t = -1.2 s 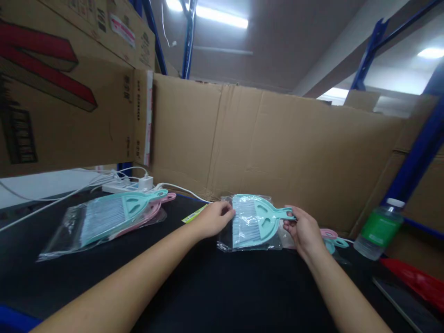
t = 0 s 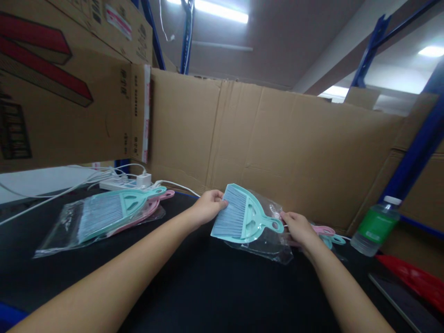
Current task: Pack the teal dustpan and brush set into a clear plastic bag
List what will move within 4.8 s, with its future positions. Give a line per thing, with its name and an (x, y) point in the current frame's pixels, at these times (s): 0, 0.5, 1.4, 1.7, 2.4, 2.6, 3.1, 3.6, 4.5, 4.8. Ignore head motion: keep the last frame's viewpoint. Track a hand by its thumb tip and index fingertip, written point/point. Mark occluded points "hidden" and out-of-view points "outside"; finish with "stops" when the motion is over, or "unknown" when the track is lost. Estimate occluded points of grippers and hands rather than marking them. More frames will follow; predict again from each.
teal hand brush: (245, 217) (236, 207) (242, 226) (236, 237) (235, 237) (234, 223) (213, 221) (202, 244) (199, 234) (199, 234)
teal dustpan: (246, 221) (237, 211) (243, 230) (234, 248) (231, 250) (232, 245) (243, 233) (242, 228) stops
clear plastic bag: (262, 231) (317, 252) stops
left hand: (228, 203)/(227, 202) (220, 198)/(218, 199) (223, 196)/(226, 194) (244, 232)/(246, 225) (245, 228)/(246, 226) (243, 218)/(244, 217) (222, 209)/(224, 205) (209, 229)/(210, 228) (212, 190)/(206, 195) (208, 196)/(201, 201)
right hand: (277, 213)/(279, 221) (304, 204)/(305, 202) (268, 208)/(267, 212) (260, 210)/(259, 215) (256, 207)/(257, 213) (259, 204)/(260, 215) (263, 214)/(270, 212) (267, 216)/(276, 210) (280, 210)/(283, 210) (281, 210)/(284, 212)

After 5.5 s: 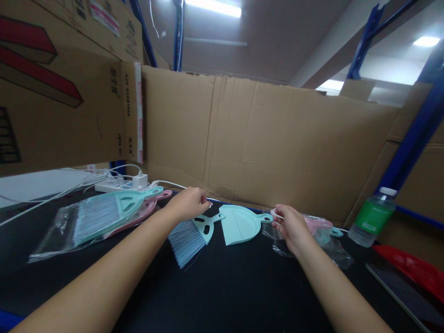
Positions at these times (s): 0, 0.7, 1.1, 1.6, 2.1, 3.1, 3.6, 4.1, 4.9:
teal hand brush: (197, 232) (197, 232) (196, 237) (201, 227) (212, 238) (216, 247) stops
teal dustpan: (241, 224) (241, 224) (241, 224) (235, 228) (216, 251) (216, 253) stops
clear plastic bag: (314, 245) (314, 245) (314, 245) (314, 245) (314, 245) (314, 245) (314, 245) (314, 245) (301, 244)
left hand: (211, 203)/(202, 207) (210, 218)/(199, 220) (205, 231)/(201, 227) (212, 215)/(208, 215) (223, 227)/(220, 222) (228, 241)/(225, 235) stops
right hand: (275, 206)/(276, 207) (275, 207)/(274, 206) (273, 209)/(272, 208) (248, 232)/(248, 238) (251, 219)/(251, 217) (240, 226)/(241, 228) (241, 228)/(241, 226) (291, 214)/(300, 221) (294, 231)/(296, 228)

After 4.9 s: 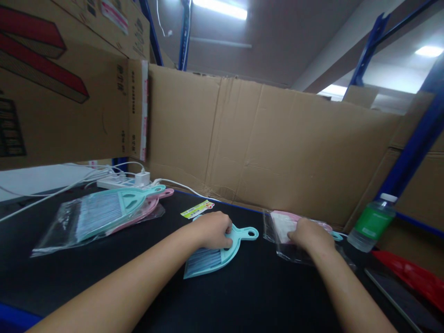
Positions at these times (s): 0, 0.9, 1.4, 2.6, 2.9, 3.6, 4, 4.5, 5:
clear plastic bag: (305, 247) (285, 239) (263, 236) (246, 227) (246, 227) (246, 244) (250, 247) (244, 244) (239, 243)
left hand: (229, 243)/(227, 238) (230, 243)/(229, 238) (232, 239)/(228, 235) (231, 233)/(225, 228) (232, 233)/(225, 228) (231, 233)/(224, 230) (229, 240)/(227, 238) (229, 237)/(228, 235) (234, 238)/(230, 239)
right hand: (294, 234)/(296, 231) (286, 229)/(283, 223) (266, 225)/(260, 222) (246, 227)/(239, 223) (243, 229)/(238, 224) (239, 232)/(233, 228) (265, 223)/(262, 225) (264, 230)/(257, 229) (258, 230)/(258, 230)

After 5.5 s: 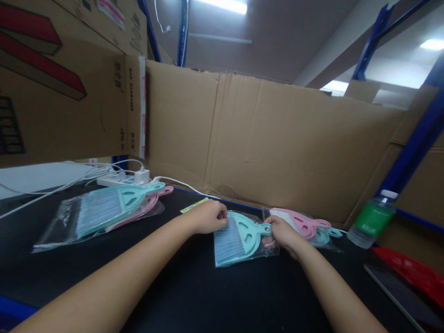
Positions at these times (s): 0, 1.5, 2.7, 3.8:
teal hand brush: (239, 237) (253, 213) (282, 220) (282, 220)
teal dustpan: (241, 241) (254, 217) (283, 223) (283, 223)
clear plastic bag: (244, 240) (249, 215) (279, 223) (279, 223)
yellow-green label card: (194, 205) hidden (205, 204) (210, 209)
left hand: (227, 221)/(224, 222) (216, 205)/(215, 212) (205, 211)/(200, 202) (204, 217)/(211, 210)
right hand: (267, 230)/(263, 224) (282, 213)/(278, 206) (312, 209)/(317, 204) (289, 206)/(287, 202)

